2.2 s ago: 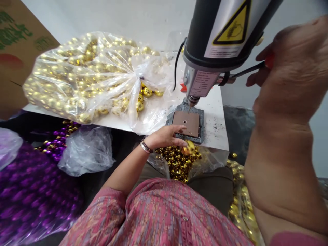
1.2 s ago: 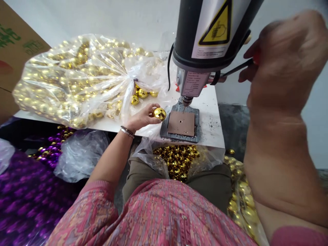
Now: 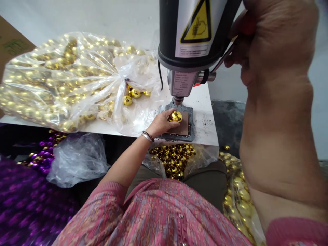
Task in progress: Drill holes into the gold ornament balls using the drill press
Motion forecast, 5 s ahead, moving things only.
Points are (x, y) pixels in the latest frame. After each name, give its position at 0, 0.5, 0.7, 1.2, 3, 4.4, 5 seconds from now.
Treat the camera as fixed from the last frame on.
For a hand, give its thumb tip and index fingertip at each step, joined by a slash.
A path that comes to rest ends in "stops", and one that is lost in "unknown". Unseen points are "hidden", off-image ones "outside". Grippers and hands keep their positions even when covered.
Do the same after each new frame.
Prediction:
drill press lever with red knob: (228, 52) (222, 90) (220, 92) (214, 99) (224, 74) hidden (223, 87)
gold faceted ornament ball: hidden hidden hidden hidden (132, 99) (175, 118) (176, 117)
left hand: (178, 124)/(177, 110) (177, 124)/(177, 110) (177, 124)/(176, 110) (178, 124)/(177, 113) (136, 100)/(131, 97) (177, 125)/(177, 111) (178, 125)/(177, 112)
right hand: outside/(237, 15) (222, 96)/(220, 100) (215, 95)/(217, 100) (210, 107)/(209, 108) (238, 53)/(243, 63) unknown

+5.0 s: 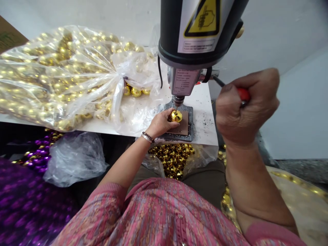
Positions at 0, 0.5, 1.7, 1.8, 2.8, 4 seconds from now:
drill press lever with red knob: (227, 87) (221, 94) (225, 67) (225, 65) (217, 69) (216, 70)
gold faceted ornament ball: (176, 117) (176, 117) (145, 95) hidden hidden hidden
left hand: (177, 124)/(177, 111) (178, 124)/(177, 111) (151, 109)/(134, 72) unknown
right hand: (229, 88)/(231, 96) (221, 101)/(219, 99) (253, 22)/(240, 47) (245, 25)/(235, 51) (226, 34)/(223, 53) (226, 36)/(223, 60)

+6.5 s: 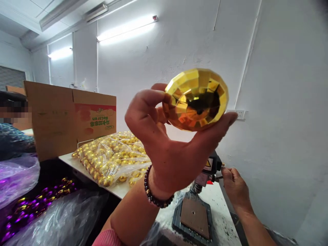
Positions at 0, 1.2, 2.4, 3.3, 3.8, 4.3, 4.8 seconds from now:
gold faceted ornament ball: (195, 100) (192, 155) (186, 174) (177, 183) (178, 184) (183, 187) (184, 183)
left hand: (242, 112)/(172, 99) (216, 172)/(179, 151) (187, 171)/(184, 164) (168, 174)/(183, 179) (171, 175)/(181, 176) (195, 203)/(176, 175) (200, 202)/(178, 173)

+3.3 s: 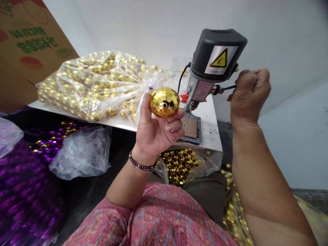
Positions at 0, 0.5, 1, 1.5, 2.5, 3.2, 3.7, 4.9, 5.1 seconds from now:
gold faceted ornament ball: (165, 103) (167, 104) (173, 106) (172, 91) (181, 117) hidden hidden hidden hidden
left hand: (148, 92)/(174, 98) (153, 93)/(171, 95) (189, 119)/(162, 91) (202, 117)/(156, 68) (190, 126)/(175, 105) (181, 136)/(182, 130) unknown

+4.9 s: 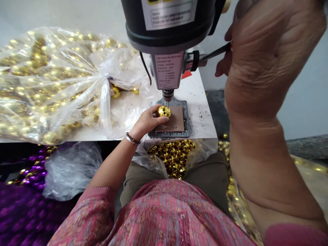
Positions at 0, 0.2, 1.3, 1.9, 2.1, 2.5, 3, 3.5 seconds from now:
drill press lever with red knob: (218, 52) (218, 52) (211, 81) (211, 79) (219, 46) (221, 38) (208, 39) (206, 44)
gold faceted ornament ball: (164, 112) (166, 112) (169, 114) (168, 114) (166, 114) (158, 117) outside hidden
left hand: (167, 119)/(165, 109) (169, 120)/(167, 107) (171, 122)/(171, 106) (172, 121)/(171, 110) (173, 119)/(169, 112) (166, 119)/(161, 114) unknown

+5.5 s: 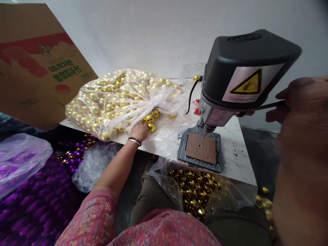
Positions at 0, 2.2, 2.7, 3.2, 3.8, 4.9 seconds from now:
drill press lever with red knob: (269, 106) hidden hidden (275, 102) (260, 120) (250, 128)
left hand: (146, 129)/(147, 126) (202, 148)/(199, 135) (202, 150)/(201, 135) (203, 150)/(202, 134) (203, 150)/(203, 135) (203, 150)/(203, 136)

